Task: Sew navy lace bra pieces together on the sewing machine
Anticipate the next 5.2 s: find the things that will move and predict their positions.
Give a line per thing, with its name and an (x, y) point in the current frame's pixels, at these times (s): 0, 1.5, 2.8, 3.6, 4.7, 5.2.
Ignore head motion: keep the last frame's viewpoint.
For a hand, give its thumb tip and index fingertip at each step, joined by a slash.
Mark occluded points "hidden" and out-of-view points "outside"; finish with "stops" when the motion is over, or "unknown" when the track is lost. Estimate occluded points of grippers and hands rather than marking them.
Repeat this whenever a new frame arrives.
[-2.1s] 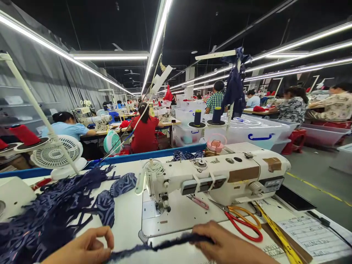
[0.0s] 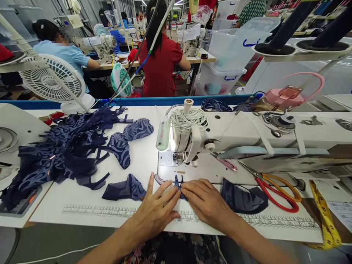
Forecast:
navy lace bra band: (179, 186) (181, 185) (191, 212) (202, 242) (188, 212) (194, 224)
left hand: (180, 213)/(182, 193) (177, 203)/(183, 190) (190, 212)/(185, 217) (201, 248)/(192, 233) (185, 212)/(184, 217) (185, 211)/(182, 215)
right hand: (191, 195)/(181, 191) (190, 190)/(182, 186) (195, 211)/(191, 194) (201, 245)/(191, 223) (191, 213)/(188, 210) (207, 197)/(198, 193)

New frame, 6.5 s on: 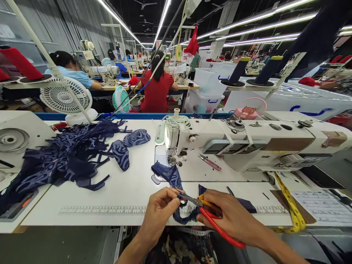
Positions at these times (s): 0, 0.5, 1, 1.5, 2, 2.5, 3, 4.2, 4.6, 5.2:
navy lace bra band: (181, 209) (184, 208) (191, 205) (191, 203) (191, 207) (191, 207) (190, 208) (190, 211) (159, 212) (174, 194)
red and orange scissors: (209, 213) (212, 210) (212, 207) (210, 206) (206, 216) (206, 215) (205, 216) (262, 193) (264, 193) (267, 192)
left hand: (181, 198)/(179, 205) (180, 196)/(179, 203) (183, 197)/(178, 185) (184, 197)/(183, 203) (184, 196)/(185, 204) (185, 196)/(185, 203) (183, 197)/(184, 205) (176, 194)/(177, 200) (135, 190)/(135, 190) (160, 194)/(159, 183)
right hand: (198, 214)/(215, 213) (200, 210)/(222, 213) (198, 207)/(206, 206) (201, 200)/(209, 203) (200, 216)/(209, 210) (199, 215)/(208, 210) (198, 218)/(208, 212) (263, 191)/(267, 196) unknown

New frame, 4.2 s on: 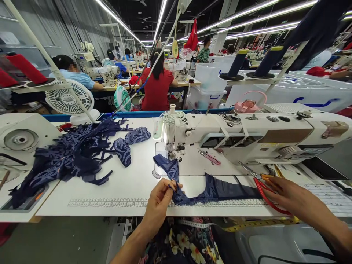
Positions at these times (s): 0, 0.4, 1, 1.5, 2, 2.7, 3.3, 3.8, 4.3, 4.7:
navy lace bra band: (184, 198) (157, 200) (171, 185) (175, 169) (187, 168) (185, 158) (152, 160) (120, 162) stops
navy lace bra cup: (122, 152) (122, 152) (122, 152) (122, 152) (122, 152) (122, 152) (122, 152) (118, 154) (114, 157) (127, 168)
navy lace bra cup: (137, 136) (137, 136) (137, 136) (137, 136) (137, 136) (137, 136) (137, 136) (137, 136) (89, 135) (115, 182)
left hand: (174, 186)/(175, 191) (136, 182)/(136, 183) (159, 186)/(159, 176) (146, 174)/(157, 172) (146, 187)/(144, 174) (167, 173)/(173, 163) (148, 156)/(148, 151) (114, 149)/(118, 150) (117, 158)/(118, 160) (128, 173)/(129, 174)

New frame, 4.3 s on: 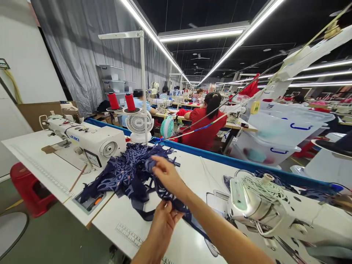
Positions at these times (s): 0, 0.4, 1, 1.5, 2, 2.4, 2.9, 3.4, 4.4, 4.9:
navy lace bra band: (195, 224) (195, 224) (195, 224) outside outside outside outside outside outside outside
navy lace bra cup: (169, 197) (180, 217) (207, 238) (215, 255) outside outside outside (214, 244) (214, 240) (215, 241)
navy lace bra cup: (153, 163) (160, 223) stops
left hand: (173, 199)/(172, 201) (183, 228)/(182, 228) (204, 219)/(213, 213) (225, 225)/(222, 230) (224, 236)/(222, 238) (223, 233)/(220, 237) (223, 237)/(225, 231) (237, 254)/(236, 237) (235, 247)/(236, 237) (235, 250)/(235, 238)
right hand: (159, 170)/(159, 160) (200, 213)/(198, 205) (210, 238)/(209, 243) (251, 263)/(238, 255) outside/(234, 256) outside/(236, 261) (250, 255)/(231, 236) (255, 248)/(237, 232) (267, 247)/(257, 239) (267, 247)/(257, 239)

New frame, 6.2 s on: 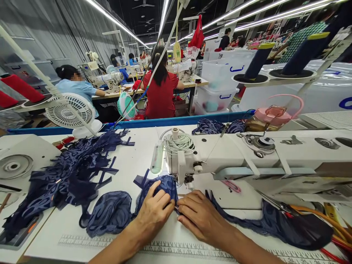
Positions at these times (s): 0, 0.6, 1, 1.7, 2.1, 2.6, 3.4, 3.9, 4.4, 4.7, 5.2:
navy lace bra band: (212, 204) (210, 198) (209, 196) (209, 199) (191, 194) (190, 217) (183, 218) (179, 217) stops
navy lace bra cup: (159, 194) (160, 188) (159, 184) (161, 182) (159, 181) (161, 184) (165, 183) stops
left hand: (171, 202)/(176, 202) (169, 195)/(176, 194) (168, 188)/(176, 186) (170, 188)/(176, 186) (165, 193)/(172, 190) (170, 196)/(170, 195) (167, 191)/(175, 191) (166, 191)/(174, 190) (167, 196)/(175, 196) (166, 196)/(175, 191) (165, 194)/(174, 191)
right hand: (180, 215)/(179, 213) (182, 209)/(178, 205) (182, 203)/(178, 197) (181, 205)/(176, 195) (195, 201)/(190, 190) (201, 248)/(185, 236) (196, 213)/(175, 203) (195, 212)/(175, 201) (193, 212)/(175, 205) (192, 211)/(176, 204) (191, 216)/(175, 206)

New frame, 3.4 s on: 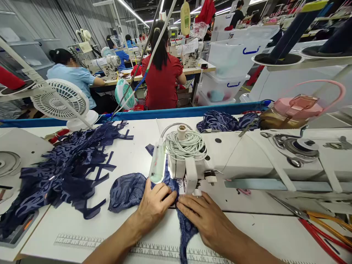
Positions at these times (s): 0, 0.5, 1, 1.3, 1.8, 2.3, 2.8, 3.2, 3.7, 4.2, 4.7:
navy lace bra band: (185, 224) (182, 222) (181, 222) (182, 221) (181, 221) (179, 224) (175, 217) (167, 230) (167, 224) (173, 256) (161, 250)
left hand: (168, 193)/(177, 193) (167, 193)/(175, 191) (168, 198)/(177, 198) (167, 198)/(177, 193) (166, 197)/(176, 193) (167, 197)/(177, 193) (167, 194)/(178, 187) (169, 194)/(177, 193) (169, 194)/(178, 191) (170, 202)/(179, 202) (165, 196)/(177, 193)
right hand: (200, 217)/(177, 206) (199, 216)/(177, 204) (197, 216)/(177, 209) (196, 215)/(177, 208) (194, 220)/(176, 209) (193, 225)/(177, 211) (195, 219)/(177, 204) (195, 217)/(176, 202) (196, 217)/(178, 203) (195, 213)/(179, 205) (192, 212)/(179, 199)

